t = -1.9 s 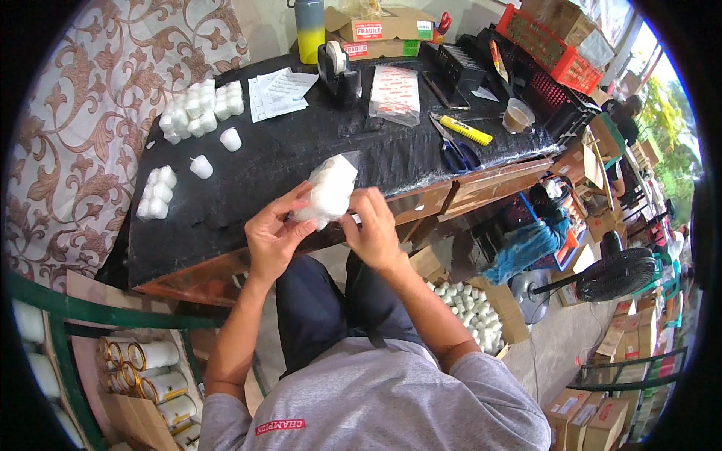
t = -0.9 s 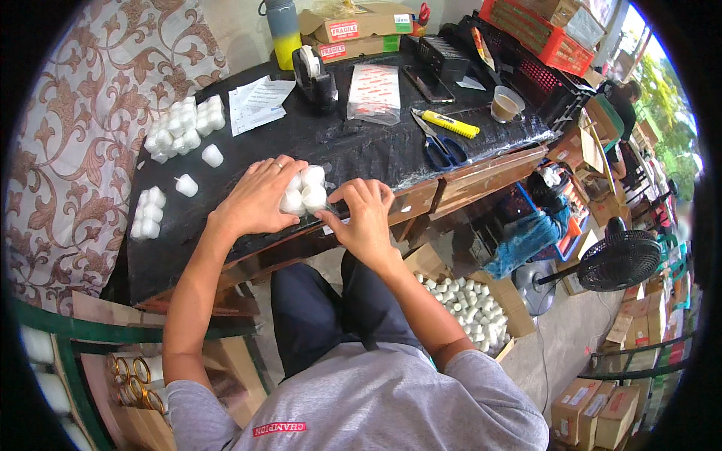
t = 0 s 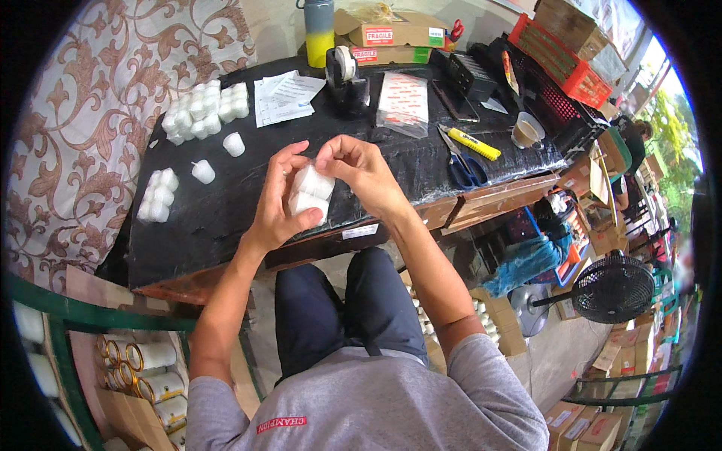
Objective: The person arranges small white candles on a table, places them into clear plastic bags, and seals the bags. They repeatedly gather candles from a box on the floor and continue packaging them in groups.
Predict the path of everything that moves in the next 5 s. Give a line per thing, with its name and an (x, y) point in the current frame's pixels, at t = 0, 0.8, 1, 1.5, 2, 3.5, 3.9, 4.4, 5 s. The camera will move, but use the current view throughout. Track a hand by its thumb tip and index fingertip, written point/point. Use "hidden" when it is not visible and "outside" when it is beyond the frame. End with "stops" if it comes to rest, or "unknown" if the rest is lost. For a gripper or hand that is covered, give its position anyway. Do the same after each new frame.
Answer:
clear bag of six white candles: (310, 194) (309, 198) (306, 201) (316, 207) (325, 209) (237, 74) (231, 92) (151, 151) (173, 108)
piece of clear tape: hidden (356, 66) (365, 88) (348, 146) (329, 187) hidden hidden hidden hidden
left hand: (321, 214)/(304, 144) (318, 196)/(317, 175) (315, 200)/(312, 183) (331, 205)/(326, 194) (331, 203)/(326, 199) (248, 86)/(224, 69) (240, 90)/(209, 84) (148, 153)/(137, 146) (168, 128)/(173, 108)
right hand: (319, 165)/(319, 163) (354, 63)/(357, 61) (363, 90)/(365, 84) (355, 142)/(356, 150) (335, 188)/(340, 202) (444, 229)/(446, 226) (443, 242)/(444, 240) (437, 245)/(436, 245) (425, 249)/(425, 248)

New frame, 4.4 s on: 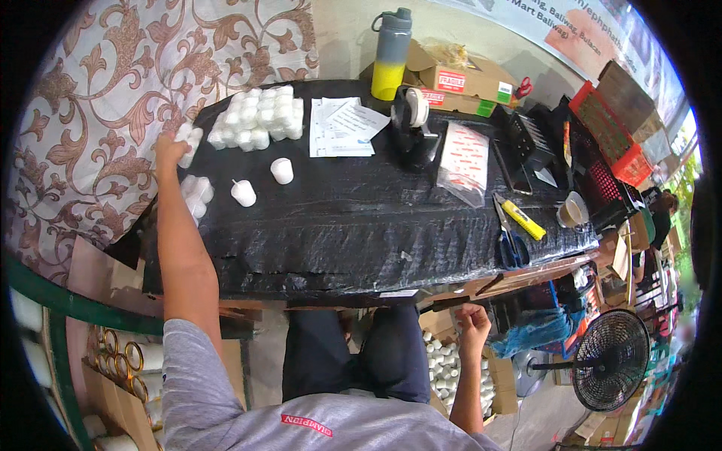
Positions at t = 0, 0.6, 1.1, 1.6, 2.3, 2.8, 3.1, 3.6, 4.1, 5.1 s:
clear bag of six white candles: (187, 143) (220, 106) (221, 124) (243, 125) (249, 122) (233, 114) (233, 117) (245, 116) hidden hidden
clear bag of six white candles: hidden hidden (288, 103) (288, 103) (365, 113) (288, 97) (284, 110) (306, 122) hidden hidden
left hand: (183, 144)/(173, 134) (210, 127)/(220, 106) (209, 130)/(214, 107) (247, 140)/(250, 99) (259, 129)/(255, 95) (257, 122)/(248, 104) (250, 127)/(241, 105) (231, 134)/(231, 99) (453, 356)/(458, 353) (463, 344)/(465, 341)
right hand: (463, 309)/(462, 308) (451, 309)/(450, 308) (453, 328)/(453, 324) (445, 337)/(445, 333) (345, 135)/(351, 106) (298, 112)/(272, 99) (293, 131)/(274, 97) (365, 191)/(341, 175) (467, 357)/(468, 354) (417, 344)/(415, 334)

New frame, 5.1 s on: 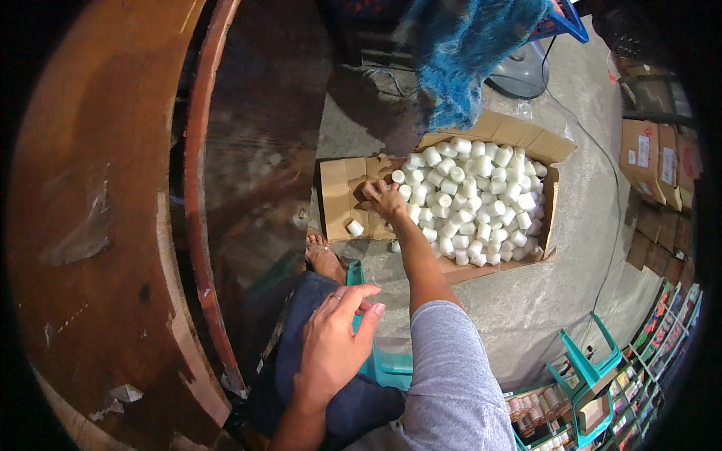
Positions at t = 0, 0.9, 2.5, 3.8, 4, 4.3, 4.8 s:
handful of white candles: (378, 194) (345, 304) (315, 305) (379, 440) outside outside hidden
handful of white candles: hidden hidden (384, 217) (460, 356) outside outside hidden
left hand: (376, 308)/(373, 291) (285, 311)/(334, 241) (252, 304)/(301, 257) (343, 444)/(404, 419) outside outside outside
right hand: (375, 206)/(361, 201) (382, 358)/(348, 336) (378, 225)/(374, 211) (528, 356)/(449, 336) outside outside (311, 329)/(297, 322)

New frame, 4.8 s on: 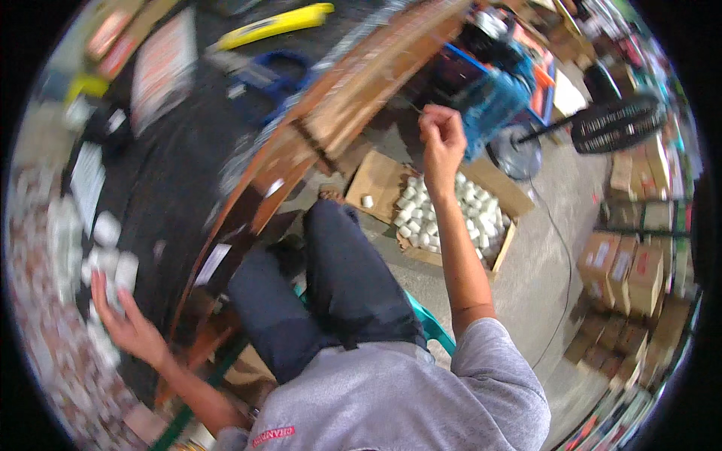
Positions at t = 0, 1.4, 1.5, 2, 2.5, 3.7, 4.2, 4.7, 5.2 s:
handful of white candles: hidden (408, 210) (406, 208) (390, 204) (372, 187) (360, 223) (369, 203) (298, 247) (117, 295)
left hand: (116, 285)/(99, 269) (155, 213)/(141, 206) (155, 214)/(142, 206) (154, 222)/(141, 215) (153, 214)/(141, 208) (140, 220)/(129, 213) (124, 254)/(112, 244) (246, 289)/(219, 256) (127, 325)/(111, 316)
right hand: (418, 125)/(416, 120) (397, 217)/(401, 203) (396, 216)/(401, 202) (378, 204)/(390, 195) (364, 185)/(377, 180) (366, 217)/(364, 217) (379, 196)/(369, 197) (325, 238)/(287, 216) (113, 304)/(108, 285)

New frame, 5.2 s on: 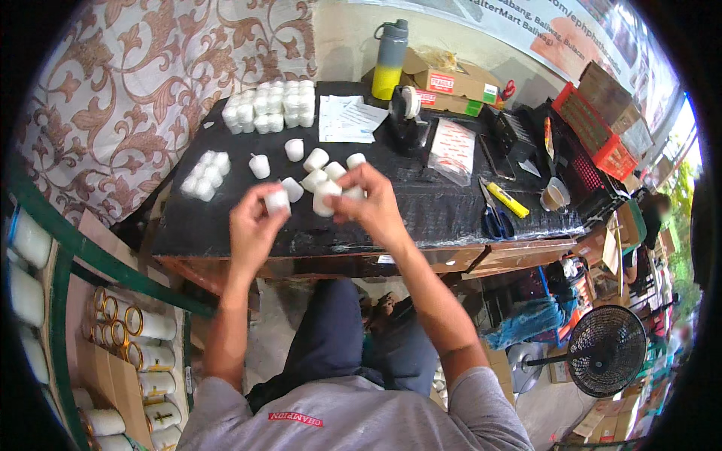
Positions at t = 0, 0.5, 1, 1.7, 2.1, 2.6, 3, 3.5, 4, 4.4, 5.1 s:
handful of white candles: (336, 198) (297, 146) (297, 116) hidden hidden hidden hidden hidden hidden hidden hidden
small white candle: (276, 203) (243, 172) (273, 133) hidden hidden hidden hidden hidden hidden hidden hidden
small white candle: (292, 189) (292, 189) (292, 189) (290, 191) (284, 176) stops
small white candle: (315, 180) (315, 180) (315, 180) (315, 180) (311, 185) (306, 181) (303, 179) stops
small white candle: (335, 171) (335, 171) (335, 171) (335, 171) (335, 171) (335, 171) (341, 168) (303, 144) hidden hidden hidden
small white candle: (357, 162) (357, 162) (357, 162) (357, 162) (357, 162) (359, 165) (364, 158) (315, 175) stops
small white candle: (352, 202) (352, 202) (352, 202) (352, 202) (352, 202) (352, 202) (352, 202) (352, 202) (348, 167) hidden hidden
small white candle: hidden hidden hidden hidden hidden hidden hidden hidden hidden (423, 323) (378, 325)
left hand: (284, 211)/(281, 191) (265, 189)/(259, 161) (280, 139)/(278, 123) (294, 197)/(286, 179) (285, 190)/(286, 171) (314, 188)/(316, 170) (338, 175)/(339, 155) (308, 136)/(307, 138) (340, 159)/(347, 146) (354, 201)/(354, 189) (383, 196)/(368, 182)
right hand: (326, 196)/(336, 186) (284, 151)/(294, 135) (293, 121)/(306, 119) (305, 163)/(303, 144) (326, 194)/(305, 184) (352, 168)/(347, 153) (355, 165)/(361, 147) (345, 218)/(333, 188) (348, 210)/(352, 193) (439, 335)/(442, 330) (377, 327)/(383, 322)

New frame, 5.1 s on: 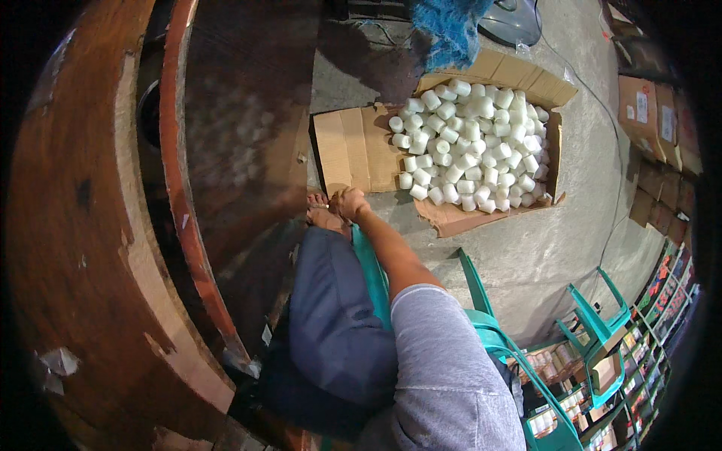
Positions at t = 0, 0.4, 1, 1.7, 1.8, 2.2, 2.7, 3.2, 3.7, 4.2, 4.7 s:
small white candle: (340, 203) (376, 221) outside outside outside hidden hidden hidden hidden hidden hidden
handful of white candles: hidden hidden hidden hidden hidden hidden hidden (440, 95) (446, 100) (377, 210) (345, 230)
left hand: outside outside outside outside outside outside (356, 404)/(349, 417) (366, 222)/(361, 202) (389, 212)/(391, 193) (312, 192)/(349, 141) (266, 217)/(305, 154)
right hand: (342, 212)/(336, 198) (398, 245)/(354, 206) outside outside outside (294, 430)/(287, 448) (409, 174)/(402, 163) (420, 107)/(433, 81) (434, 104)/(423, 90) (388, 218)/(377, 163) (430, 96)/(431, 85)

